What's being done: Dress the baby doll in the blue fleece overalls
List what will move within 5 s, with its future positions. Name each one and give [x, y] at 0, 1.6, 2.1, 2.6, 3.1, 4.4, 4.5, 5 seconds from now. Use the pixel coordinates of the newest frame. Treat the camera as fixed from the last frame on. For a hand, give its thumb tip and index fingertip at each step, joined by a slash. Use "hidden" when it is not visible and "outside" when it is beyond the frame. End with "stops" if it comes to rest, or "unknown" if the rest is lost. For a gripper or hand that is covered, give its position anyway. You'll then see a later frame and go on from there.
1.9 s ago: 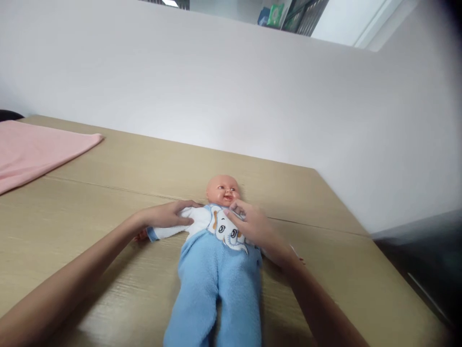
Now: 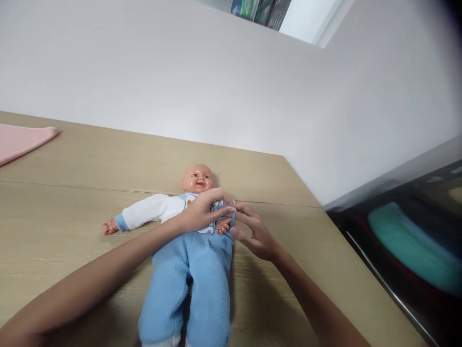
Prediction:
left hand: [235, 208]/[232, 210] [214, 201]/[213, 197] [211, 203]/[214, 196] [209, 204]/[216, 199] [219, 201]/[225, 201] [159, 224]/[156, 236] [160, 223]/[159, 234] [160, 227]/[158, 222]

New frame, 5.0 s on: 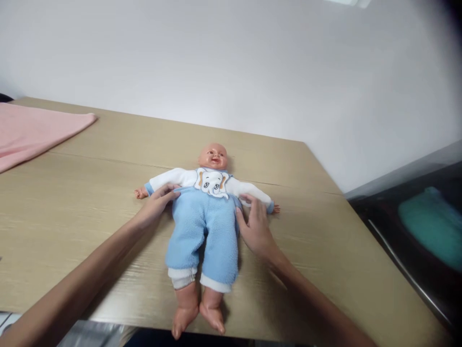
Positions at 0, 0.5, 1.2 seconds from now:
left hand: [182, 192]/[179, 191] [182, 313]/[168, 260] [177, 311]/[170, 280]
right hand: [237, 207]/[240, 198] [187, 331]/[195, 269] [185, 308]/[190, 286]

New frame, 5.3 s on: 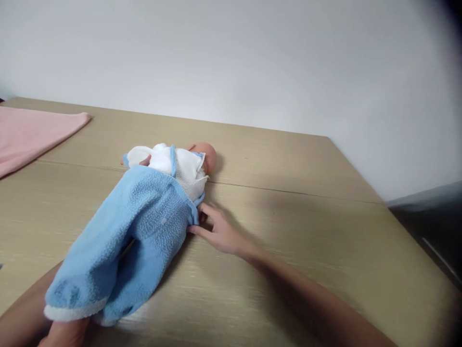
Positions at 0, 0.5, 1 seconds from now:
baby doll: [165, 191] [177, 197] [192, 204]
blue fleece overalls: [141, 224] [156, 235] [174, 250]
right hand: [187, 225]/[194, 223] [209, 208]/[212, 202] [239, 214]/[225, 199]

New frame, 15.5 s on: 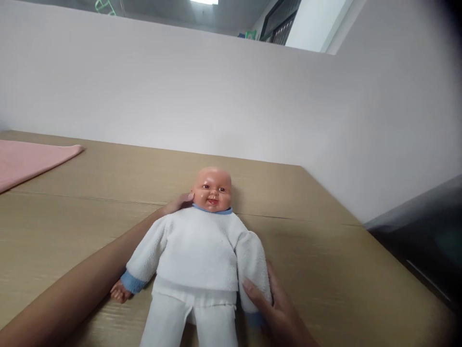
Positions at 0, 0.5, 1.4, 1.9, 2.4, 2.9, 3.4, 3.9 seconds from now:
baby doll: [202, 258] [205, 253] [206, 253] [206, 253] [206, 253] [206, 254] [206, 253] [205, 247]
left hand: [194, 195]/[211, 198] [202, 195]/[217, 193] [205, 197]/[209, 188] [207, 196]/[211, 188] [206, 195]/[209, 189] [207, 194]/[208, 187] [207, 193]/[209, 187] [199, 194]/[193, 184]
right hand: [243, 275]/[245, 250] [248, 273]/[251, 250] [247, 269]/[247, 253] [249, 270]/[249, 251] [248, 271]/[252, 251] [249, 270]/[248, 254] [249, 271]/[249, 253] [256, 258]/[254, 245]

